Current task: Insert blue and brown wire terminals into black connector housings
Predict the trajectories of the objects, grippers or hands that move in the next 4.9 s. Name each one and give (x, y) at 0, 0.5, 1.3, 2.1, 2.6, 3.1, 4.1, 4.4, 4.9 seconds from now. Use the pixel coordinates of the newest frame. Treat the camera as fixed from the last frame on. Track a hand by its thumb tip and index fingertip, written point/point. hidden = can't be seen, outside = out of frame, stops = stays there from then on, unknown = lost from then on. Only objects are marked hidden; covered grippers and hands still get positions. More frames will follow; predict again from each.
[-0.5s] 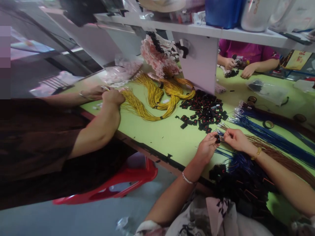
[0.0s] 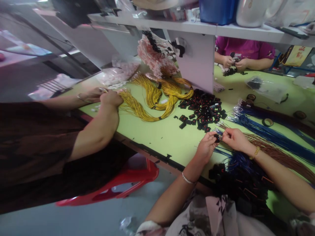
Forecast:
black connector housing: hidden hidden hidden hidden hidden hidden (196, 132) (205, 136) (209, 141)
small bunch of blue wires: (235, 146) (234, 147) (234, 147) (231, 147) (228, 146) stops
left hand: (218, 138)/(216, 134) (218, 138)/(217, 135) (220, 139)/(218, 137) (261, 195)/(266, 180) (279, 212)/(269, 178) (207, 138)/(211, 136) (196, 132)/(196, 126) (205, 135)/(206, 131) (209, 139)/(211, 136)
right hand: (224, 138)/(226, 140) (223, 139)/(223, 140) (223, 139)/(224, 143) (192, 201)/(195, 181) (209, 139)/(214, 144) (218, 144)/(218, 146) (218, 142)/(218, 143) (216, 143)/(216, 144) (215, 144)/(217, 145)

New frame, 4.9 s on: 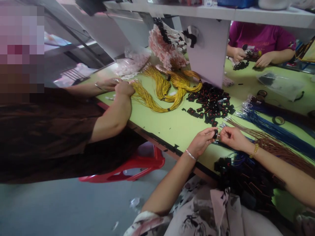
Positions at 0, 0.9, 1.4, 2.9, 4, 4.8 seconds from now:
black connector housing: (216, 134) (217, 138) (213, 137) (220, 137) (225, 133) (227, 134)
small bunch of blue wires: (235, 144) (234, 145) (236, 143) (237, 144) (244, 141) (245, 145)
left hand: (217, 133)/(218, 130) (219, 135)/(215, 135) (217, 140)/(218, 135) (221, 135)/(219, 135) (226, 131)/(225, 130) (228, 132)/(227, 131)
right hand: (222, 138)/(223, 140) (221, 139)/(222, 141) (224, 134)/(225, 135) (224, 138)/(224, 140) (235, 128)/(236, 131) (233, 136)/(234, 137)

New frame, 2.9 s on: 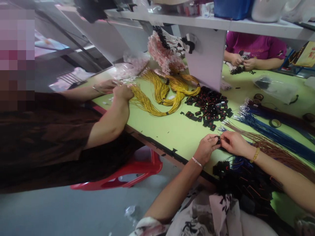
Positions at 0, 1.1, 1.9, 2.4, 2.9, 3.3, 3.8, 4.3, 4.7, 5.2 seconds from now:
black connector housing: (218, 140) (223, 136) (225, 137) (225, 139) (231, 143) hidden hidden hidden hidden hidden
black connector housing: hidden hidden hidden hidden hidden hidden hidden (203, 121) (202, 127) (209, 134)
small bunch of blue wires: (235, 147) (242, 143) (243, 148) (242, 148) (243, 144) (236, 144) stops
left hand: (219, 138)/(217, 138) (224, 134)/(223, 133) (226, 135)/(225, 134) (227, 136)/(226, 135) (238, 144)/(238, 139) (284, 215)/(272, 172) (219, 136)/(225, 135) (212, 131)/(214, 130) (202, 131)/(206, 130) (210, 129)/(209, 130)
right hand: (222, 141)/(222, 143) (233, 131)/(234, 134) (231, 139)/(232, 140) (230, 138)/(230, 140) (232, 133)/(233, 137) (225, 147)/(226, 144) (222, 138)/(222, 138) (222, 137)/(224, 138) (220, 138)/(223, 140) (221, 138)/(223, 140)

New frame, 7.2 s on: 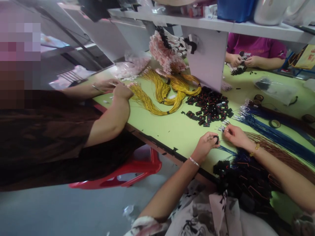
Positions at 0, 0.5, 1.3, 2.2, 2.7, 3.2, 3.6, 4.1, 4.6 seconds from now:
black connector housing: (217, 140) (220, 137) (221, 138) (221, 136) (223, 134) (222, 135) (223, 136) (224, 136) (233, 145)
left hand: (219, 139)/(217, 136) (220, 135)/(221, 132) (223, 136)/(221, 134) (224, 134)/(222, 133) (223, 133)/(222, 131) (223, 134)/(223, 131) (225, 135)/(224, 132) (226, 135)/(225, 134) (229, 127)/(227, 126)
right hand: (225, 133)/(225, 135) (226, 137)/(228, 140) (225, 137)/(226, 141) (234, 125)/(233, 127) (229, 130)/(229, 133) (230, 136)/(231, 138) (229, 136)/(230, 139) (228, 138)/(229, 140) (239, 146)/(232, 146)

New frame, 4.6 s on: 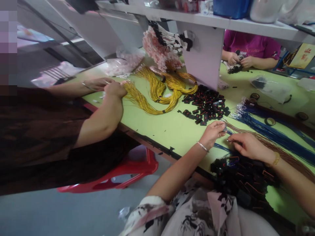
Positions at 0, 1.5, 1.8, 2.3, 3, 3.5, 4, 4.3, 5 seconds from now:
black connector housing: hidden (205, 127) (205, 128) (215, 132) (216, 134) (217, 136) (216, 137) (217, 136) (221, 136)
left hand: (226, 125)/(225, 125) (203, 127)/(205, 130) (206, 130)/(208, 127) (216, 133)/(217, 128) (218, 135)/(217, 130) (221, 135)/(217, 132) (220, 136)/(217, 133) (220, 136)/(218, 133) (223, 137)/(220, 133)
right hand: (236, 144)/(229, 144) (220, 136)/(221, 138) (221, 136)/(222, 139) (223, 137)/(223, 139) (222, 138)/(223, 140) (221, 138)/(223, 141) (228, 132)/(228, 132) (228, 130)/(228, 131) (222, 127)/(222, 129)

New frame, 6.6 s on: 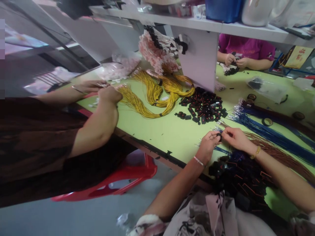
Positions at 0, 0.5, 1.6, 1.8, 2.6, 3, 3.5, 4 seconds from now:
small bunch of blue wires: (235, 146) (237, 140) (236, 144) (235, 143) (235, 145) (238, 143) (236, 139) (228, 145)
left hand: (222, 137)/(220, 134) (221, 136)/(219, 133) (220, 136)/(218, 132) (220, 136)/(218, 132) (223, 138)/(220, 135) (227, 138)/(223, 133) (242, 152)/(243, 146) (218, 140)/(225, 136)
right hand: (224, 134)/(225, 138) (231, 127)/(232, 127) (225, 137)/(227, 138) (225, 137)/(227, 138) (224, 138)/(226, 141) (229, 136)/(231, 139) (230, 129)/(234, 135) (215, 146)/(214, 147)

